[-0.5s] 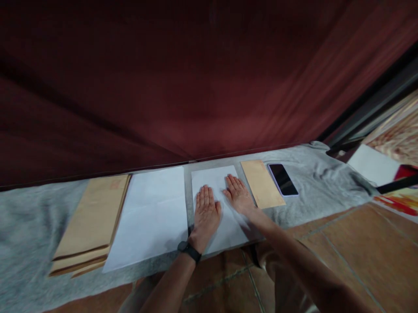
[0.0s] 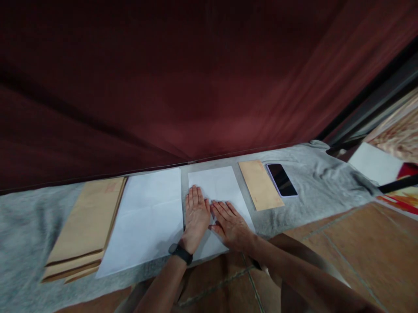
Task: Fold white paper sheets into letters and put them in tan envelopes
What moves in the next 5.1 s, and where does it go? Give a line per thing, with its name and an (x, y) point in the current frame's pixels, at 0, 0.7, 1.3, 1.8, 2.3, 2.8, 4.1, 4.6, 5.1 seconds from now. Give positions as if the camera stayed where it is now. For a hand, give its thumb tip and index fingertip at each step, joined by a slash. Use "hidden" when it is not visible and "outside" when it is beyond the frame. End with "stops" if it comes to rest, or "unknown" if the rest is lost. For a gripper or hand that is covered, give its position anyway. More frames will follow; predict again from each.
left hand: (206, 202)/(200, 188) (193, 195)/(188, 181) (195, 195)/(191, 181) (218, 216)/(208, 199) (224, 240)/(228, 220) (225, 238)/(227, 220) (205, 238)/(213, 234) (206, 245)/(206, 241) (200, 215)/(200, 219)
right hand: (213, 228)/(210, 208) (217, 221)/(215, 201) (217, 222)/(215, 203) (227, 218)/(226, 200) (234, 222)/(231, 204) (228, 227)/(224, 210) (242, 228)/(230, 222) (250, 226)/(250, 231) (246, 208)/(246, 214)

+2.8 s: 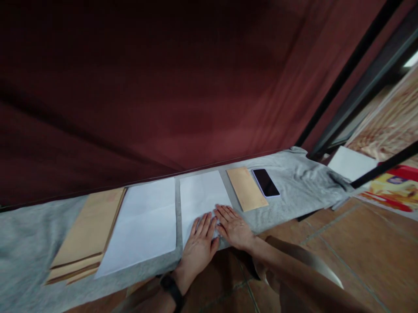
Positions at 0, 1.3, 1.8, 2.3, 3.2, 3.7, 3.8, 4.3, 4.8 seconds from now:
white paper sheet: (206, 210) (204, 205) (209, 213) (208, 207) (206, 203) stops
left hand: (214, 239)/(216, 221) (195, 238)/(202, 235) (194, 241)/(195, 240) (191, 217)/(191, 222) (188, 207)/(188, 213) (187, 208)/(188, 213) (187, 208)/(188, 212) (186, 208)/(187, 212) (185, 207)/(186, 208)
right hand: (217, 228)/(213, 212) (229, 228)/(219, 223) (233, 223)/(236, 229) (232, 209)/(233, 216) (228, 199)/(230, 203) (227, 195)/(230, 199) (227, 195)/(230, 198) (228, 195)/(230, 196) (227, 195)/(228, 194)

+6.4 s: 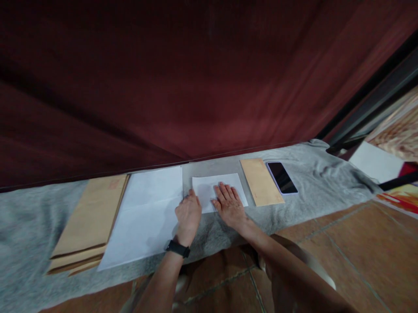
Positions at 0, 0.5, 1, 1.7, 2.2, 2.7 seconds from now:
left hand: (194, 198)/(191, 194) (225, 197)/(219, 185) (214, 194)/(206, 183) (213, 194)/(214, 181) (215, 192)/(213, 180) (206, 193)/(199, 182)
right hand: (215, 201)/(216, 187) (222, 203)/(217, 188) (224, 198)/(224, 186) (214, 188)/(215, 179) (223, 190)/(232, 177) (227, 193)/(235, 180)

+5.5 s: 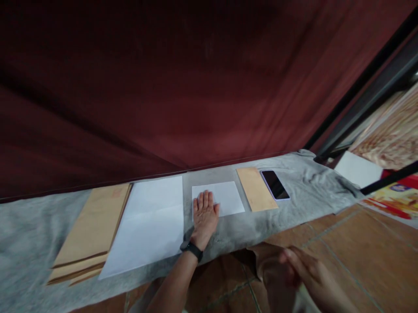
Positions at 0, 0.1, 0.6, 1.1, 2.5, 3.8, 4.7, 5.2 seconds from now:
left hand: (216, 206)/(211, 194) (214, 205)/(209, 194) (214, 202)/(211, 191) (201, 204)/(196, 194) (197, 202)/(189, 191) unknown

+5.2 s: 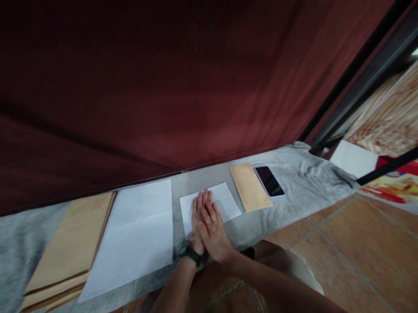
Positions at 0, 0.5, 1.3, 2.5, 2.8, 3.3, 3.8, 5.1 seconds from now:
left hand: (209, 210)/(213, 194) (210, 207)/(210, 192) (216, 213)/(214, 198) (205, 233)/(214, 219) (206, 232)/(214, 220) (209, 210)/(210, 195) (207, 206)/(203, 193) (210, 210)/(209, 196)
right hand: (200, 224)/(198, 206) (214, 206)/(210, 197) (220, 203)/(214, 195) (219, 203)/(214, 194) (214, 207)/(209, 197) (215, 209)/(210, 197) (215, 204)/(218, 191) (220, 201)/(220, 189)

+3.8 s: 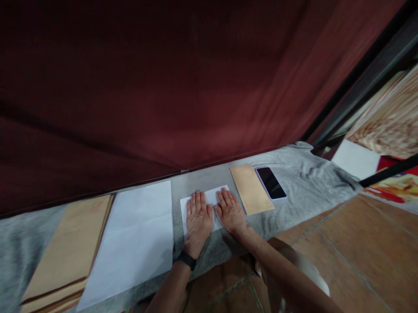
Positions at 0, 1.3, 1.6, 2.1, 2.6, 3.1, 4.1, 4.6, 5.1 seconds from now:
left hand: (208, 209)/(204, 195) (210, 213)/(210, 199) (211, 213)/(210, 198) (206, 210)/(202, 196) (202, 210)/(194, 197) (223, 230)/(219, 212) (238, 258)/(226, 231) (216, 240)/(208, 219) (203, 219)/(198, 204)
right hand: (216, 206)/(219, 193) (220, 203)/(221, 191) (211, 209)/(210, 198) (215, 208)/(212, 196) (218, 207)/(217, 193) (221, 206)/(218, 195) (210, 210)/(204, 199) (212, 215)/(205, 203) (215, 229)/(208, 216)

